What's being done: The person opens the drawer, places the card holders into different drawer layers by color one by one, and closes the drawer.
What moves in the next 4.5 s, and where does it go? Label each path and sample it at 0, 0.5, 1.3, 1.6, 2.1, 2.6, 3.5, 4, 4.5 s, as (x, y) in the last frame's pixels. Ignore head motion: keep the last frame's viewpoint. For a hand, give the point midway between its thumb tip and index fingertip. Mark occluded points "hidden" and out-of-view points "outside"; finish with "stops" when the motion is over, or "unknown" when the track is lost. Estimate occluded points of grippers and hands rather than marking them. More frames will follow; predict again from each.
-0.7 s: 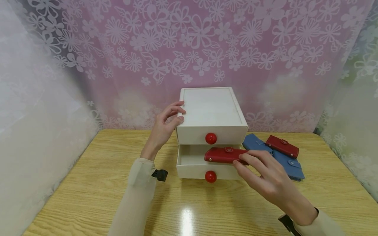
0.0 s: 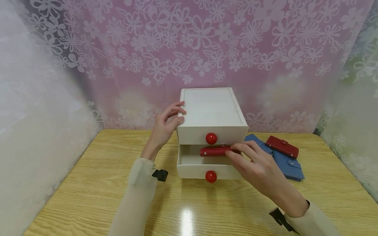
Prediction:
right hand: (231, 158) (227, 153) (226, 155) (228, 155) (228, 156) (228, 155) (238, 153) (251, 152) (260, 153)

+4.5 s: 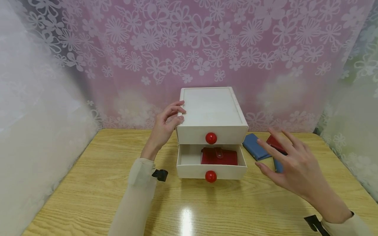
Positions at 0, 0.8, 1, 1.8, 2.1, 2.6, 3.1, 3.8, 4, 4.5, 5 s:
right hand: (260, 153) (270, 151) (273, 151) (277, 147) (276, 146) (279, 148) (281, 147) (280, 149) (281, 149) (283, 146) (287, 143)

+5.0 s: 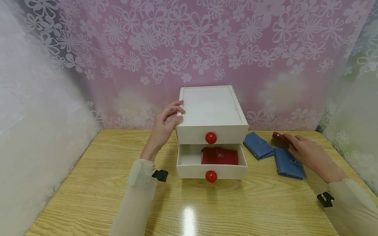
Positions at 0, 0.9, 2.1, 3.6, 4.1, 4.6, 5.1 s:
red card holder: (282, 138) (282, 142) (280, 143) (269, 146) (265, 148) (263, 151) (260, 153)
right hand: (289, 142) (290, 147) (288, 148) (278, 155) (276, 159) (275, 161) (274, 165)

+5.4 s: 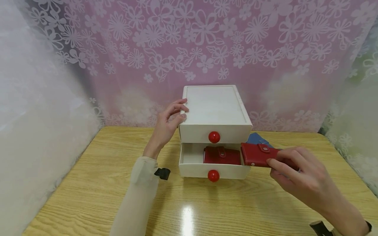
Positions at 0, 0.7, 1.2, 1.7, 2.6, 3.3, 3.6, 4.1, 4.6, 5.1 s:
red card holder: (262, 155) (246, 158) (236, 158) (227, 154) (220, 153) stops
right hand: (275, 167) (257, 171) (247, 169) (240, 164) (230, 158) (231, 157) (231, 162) (228, 176) (223, 186) (221, 183)

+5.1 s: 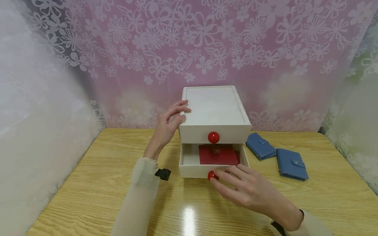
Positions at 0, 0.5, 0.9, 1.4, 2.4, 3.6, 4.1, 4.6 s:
white drawer with red knob: (214, 170) (213, 169) (214, 168) (213, 165) (213, 159) (213, 155) (213, 152) (213, 151)
right hand: (220, 183) (220, 179) (220, 176) (219, 174) (217, 167) (216, 164) (215, 161) (215, 160)

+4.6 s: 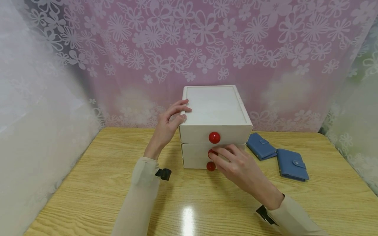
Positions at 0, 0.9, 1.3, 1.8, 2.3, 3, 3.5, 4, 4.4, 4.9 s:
right hand: (216, 160) (215, 165) (216, 172) (216, 176) (214, 172) (214, 169) (215, 171) (214, 175) (214, 172) (214, 175)

